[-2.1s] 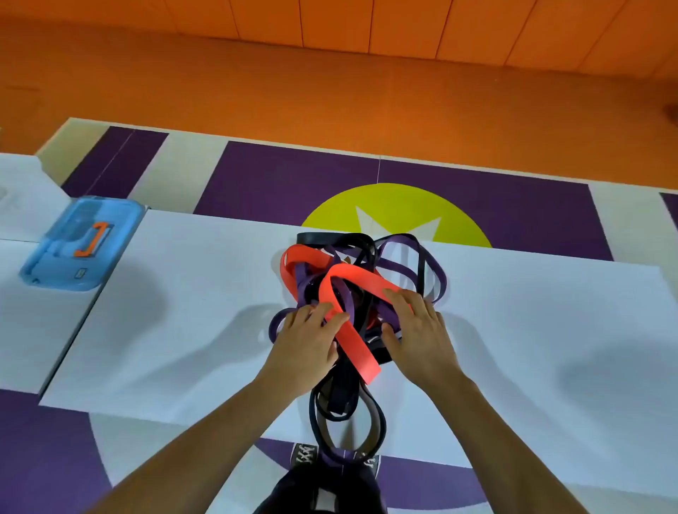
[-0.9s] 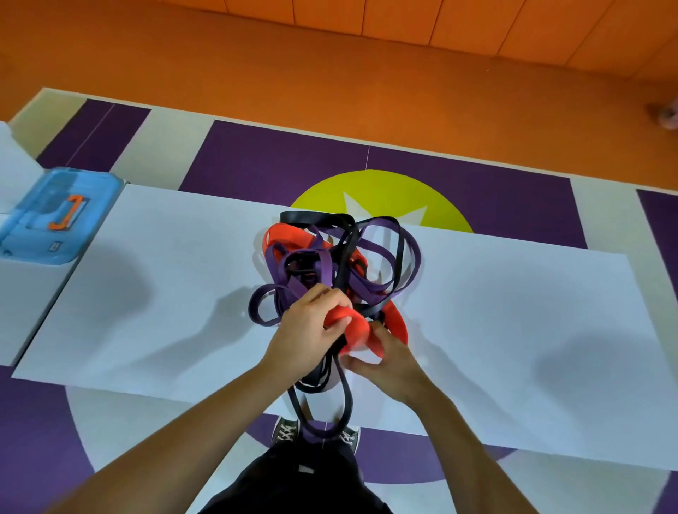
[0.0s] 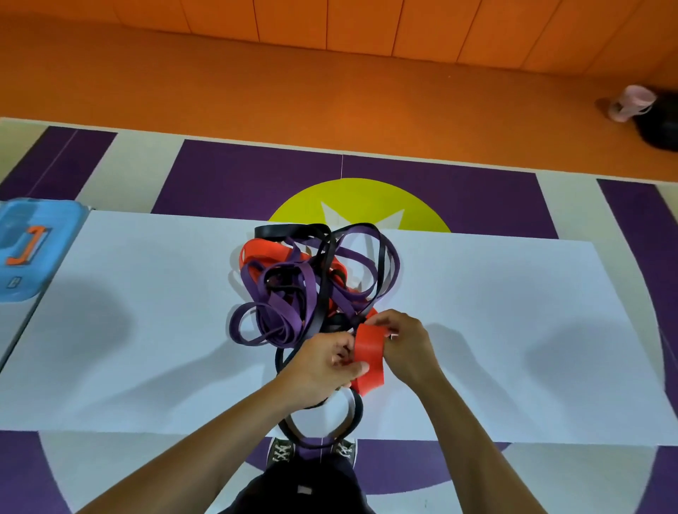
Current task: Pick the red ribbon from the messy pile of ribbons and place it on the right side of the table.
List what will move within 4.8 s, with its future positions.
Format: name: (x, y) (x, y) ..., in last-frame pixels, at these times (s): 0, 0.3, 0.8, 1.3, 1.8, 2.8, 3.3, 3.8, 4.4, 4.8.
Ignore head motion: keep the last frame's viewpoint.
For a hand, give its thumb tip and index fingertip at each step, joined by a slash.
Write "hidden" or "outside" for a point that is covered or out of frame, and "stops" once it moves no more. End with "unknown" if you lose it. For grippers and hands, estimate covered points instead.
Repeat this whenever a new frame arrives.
red ribbon: (369, 348) (367, 330) (390, 342) (420, 277) (400, 233) (444, 246) (419, 278) (390, 231) (399, 286) (487, 285)
purple ribbon: (278, 299) (278, 299) (278, 299) (278, 299) (283, 282) (296, 296) stops
tangled black ribbons: (323, 318) (323, 318) (338, 323) (322, 323) (283, 327) (272, 339) stops
left hand: (365, 364)/(366, 355) (369, 325)/(357, 329) (343, 336)/(353, 316) (343, 315)/(345, 292) (241, 293)/(232, 294) (370, 317)/(360, 269) (376, 287)/(377, 290) (369, 185)/(371, 191) (383, 252)/(389, 251) (393, 353)/(408, 299)
right hand: (386, 340)/(367, 327) (351, 364)/(352, 330) (402, 358)/(388, 344) (389, 290)/(386, 287) (416, 208)/(401, 210) (511, 149)/(481, 165) (461, 222)/(456, 234) (454, 238)/(420, 253) (381, 305)/(384, 301) (478, 290)/(475, 283)

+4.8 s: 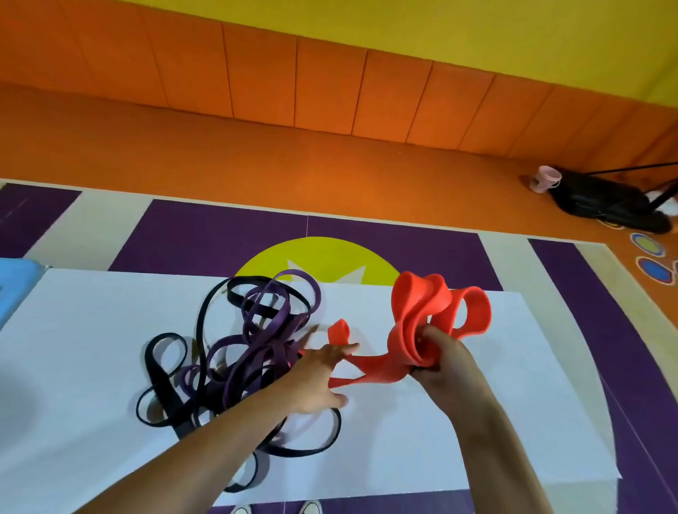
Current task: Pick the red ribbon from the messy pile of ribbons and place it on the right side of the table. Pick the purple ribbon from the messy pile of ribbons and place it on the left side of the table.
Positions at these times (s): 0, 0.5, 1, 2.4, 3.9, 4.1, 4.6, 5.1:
red ribbon: (413, 329) (448, 362) (472, 389) (516, 379) (478, 392) stops
purple ribbon: (249, 360) (249, 360) (249, 360) (249, 360) (249, 360) (249, 360) (257, 353) (261, 348)
left hand: (346, 399)/(359, 347) (369, 337)/(394, 326) (415, 395)/(417, 376) (478, 386)/(479, 367) (265, 416)/(266, 387) (255, 417)/(260, 393) (184, 364)/(194, 352) (228, 284)/(232, 270)
right hand: (412, 334)/(408, 328) (458, 351)/(450, 351) (440, 406)/(460, 360) (505, 388)/(531, 392) (306, 388)/(308, 364) (288, 381)/(296, 363) (313, 362)/(318, 357) (224, 329)/(220, 279)

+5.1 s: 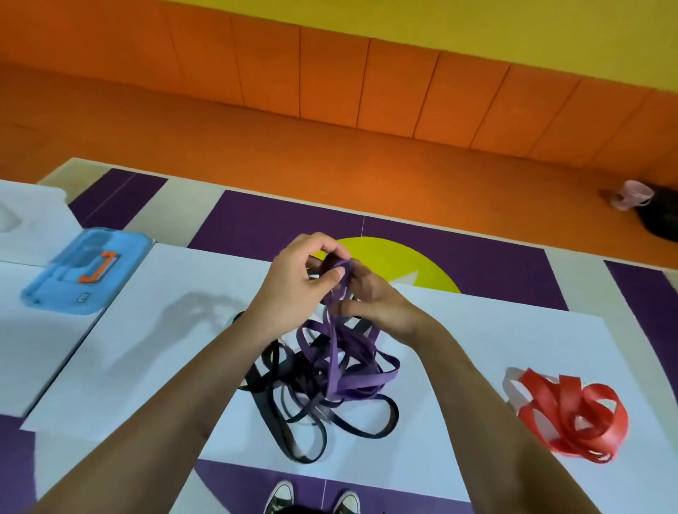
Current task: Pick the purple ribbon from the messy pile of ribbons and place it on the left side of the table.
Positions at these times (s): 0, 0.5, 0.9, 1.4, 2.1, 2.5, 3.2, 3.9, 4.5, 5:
purple ribbon: (339, 334) (334, 308) (344, 300) (360, 340) (437, 357) (442, 324) (393, 334) (373, 304) (364, 262) (402, 237)
tangled black ribbons: (302, 382) (302, 382) (302, 382) (303, 371) (303, 364) (301, 366) (320, 365) stops
left hand: (338, 269)/(346, 257) (307, 224)/(313, 221) (334, 268)/(342, 264) (314, 321)/(326, 303) (298, 325)/(306, 319) (315, 345)/(311, 308) (377, 340)/(380, 334) (430, 250)/(421, 264) (353, 159)/(367, 167) (302, 247)/(321, 251)
right hand: (328, 310)/(323, 265) (350, 346)/(349, 350) (362, 304)/(352, 280) (376, 340)/(376, 351) (482, 272)/(481, 286) (451, 239)/(461, 256) (435, 255)/(434, 277) (379, 292)/(391, 250) (359, 306)/(358, 295) (430, 230)/(420, 220)

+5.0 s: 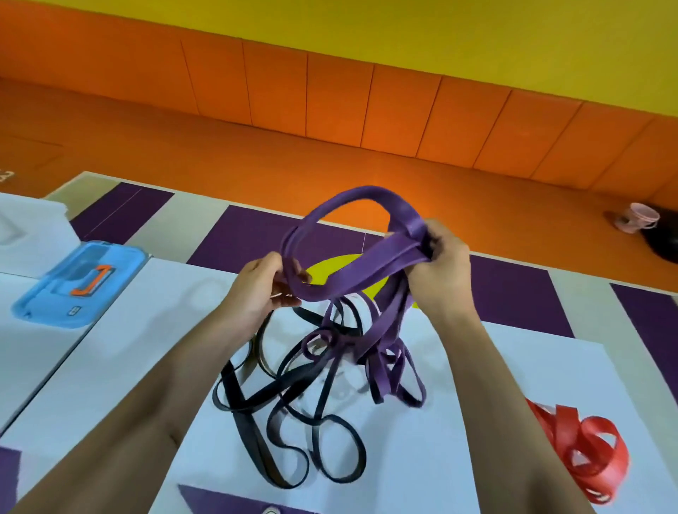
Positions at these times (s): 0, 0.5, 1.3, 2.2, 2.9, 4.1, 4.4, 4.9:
purple ribbon: (387, 260) (403, 290) (479, 341) (495, 362) (387, 326) (105, 320) (110, 317) (156, 374)
tangled black ribbons: (288, 387) (289, 385) (304, 370) (303, 373) (292, 383) stops
left hand: (282, 269)/(300, 274) (314, 341)/(335, 337) (381, 375)/(383, 368) (344, 358)/(339, 350) (361, 348)/(335, 259) (146, 291)/(103, 255) (135, 297)/(108, 271) (188, 335)/(162, 317)
right hand: (410, 255)/(398, 245) (423, 259)/(414, 255) (481, 332)/(477, 337) (507, 336)/(498, 335) (368, 306)/(371, 304) (207, 282)/(208, 270) (200, 310)/(197, 291) (246, 340)/(250, 318)

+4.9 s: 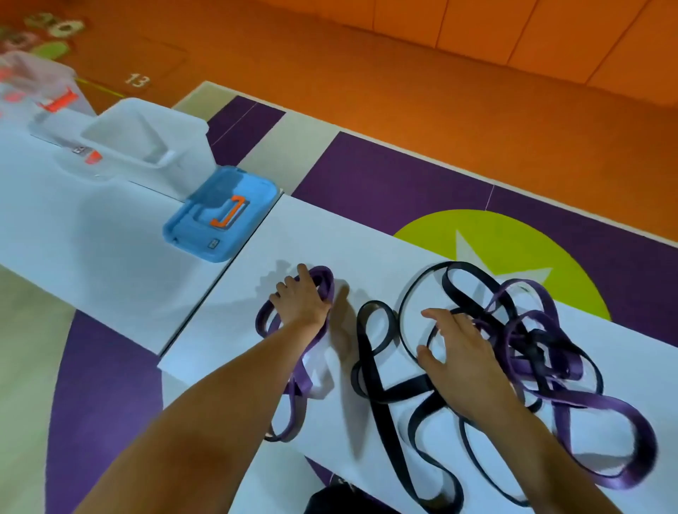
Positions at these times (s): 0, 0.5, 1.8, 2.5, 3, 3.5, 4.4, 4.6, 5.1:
purple ribbon: (297, 339) (305, 325) stops
purple ribbon: (561, 387) (561, 387) (608, 400) outside outside outside outside outside outside
tangled black ribbons: (429, 382) (429, 382) (429, 382) (429, 382) (429, 382) (429, 382) (461, 382) (460, 390) (465, 388)
left hand: (329, 300)/(302, 273) (383, 320)/(377, 290) (506, 433)/(515, 422) outside outside outside (663, 484)/(647, 487) (652, 431)/(641, 381) outside
right hand: (422, 346)/(424, 313) (446, 349)/(450, 312) (586, 398)/(580, 378) outside outside outside outside outside outside

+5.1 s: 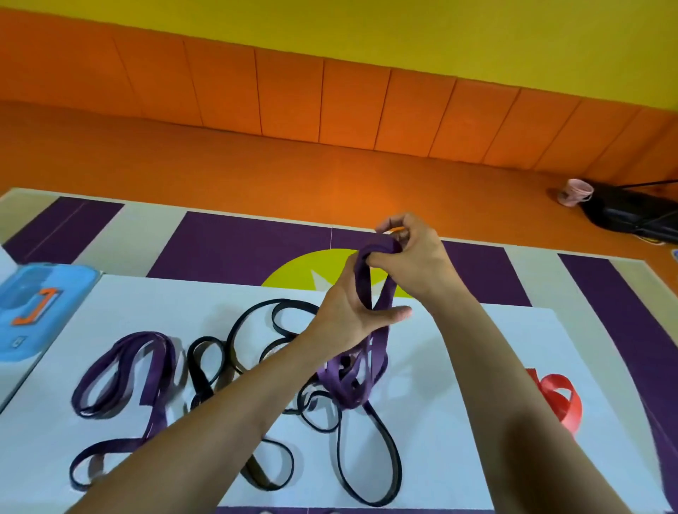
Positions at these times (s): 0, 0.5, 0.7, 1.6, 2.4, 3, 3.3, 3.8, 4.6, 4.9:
purple ribbon: (129, 390) (129, 390) (129, 390) (129, 390) (129, 390) (129, 390) (129, 390) (101, 407) (80, 398) (68, 403)
purple ribbon: (366, 323) (335, 287) (326, 275) (247, 371) (101, 358) (131, 363) (132, 364) (125, 360) (112, 364) (109, 365)
left hand: (407, 306)/(380, 264) (336, 234)/(341, 238) (311, 217)/(317, 223) (208, 331)/(196, 339) (78, 354)/(49, 350) (119, 404)/(83, 378) (132, 411)/(91, 384) (110, 405)/(88, 377) (91, 390)/(71, 371) (162, 400)/(153, 380)
right hand: (371, 259)/(377, 230) (324, 335)/(340, 290) (312, 359)/(318, 335) (304, 321)/(300, 311) (93, 343)/(117, 332) (194, 366)/(209, 335) (180, 359)/(179, 360) (126, 398)/(137, 375) (129, 387)/(121, 359) (180, 383)/(179, 363)

